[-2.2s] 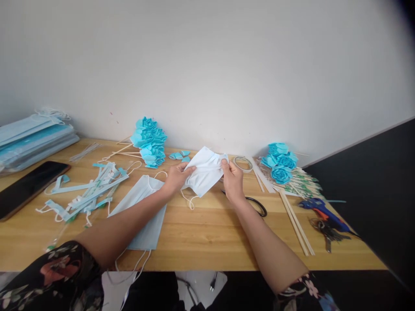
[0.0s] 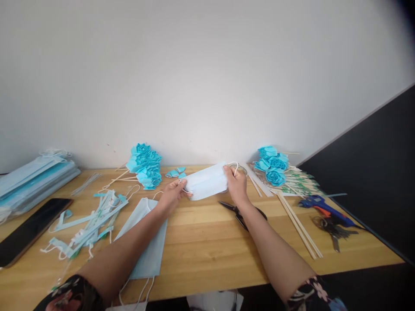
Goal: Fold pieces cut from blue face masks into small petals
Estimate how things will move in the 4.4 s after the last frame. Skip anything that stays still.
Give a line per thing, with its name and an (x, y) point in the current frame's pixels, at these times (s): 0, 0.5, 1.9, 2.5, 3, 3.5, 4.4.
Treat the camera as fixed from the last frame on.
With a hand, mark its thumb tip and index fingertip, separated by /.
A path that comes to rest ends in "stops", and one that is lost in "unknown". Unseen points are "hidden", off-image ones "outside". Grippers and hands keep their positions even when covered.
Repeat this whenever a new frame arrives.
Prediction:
light blue face mask: (207, 182) (205, 174) (190, 205) (193, 200) (198, 195) (197, 203) (207, 190)
left hand: (189, 180)/(193, 184) (191, 181)/(193, 179) (191, 183)/(193, 186) (192, 184)/(194, 188) (188, 179)/(194, 181) (195, 188)/(195, 185) (201, 204)/(198, 204)
right hand: (226, 167)/(232, 179) (216, 172)/(210, 171) (215, 177)/(200, 192) (204, 181)/(204, 185) (209, 177)/(213, 186) unknown

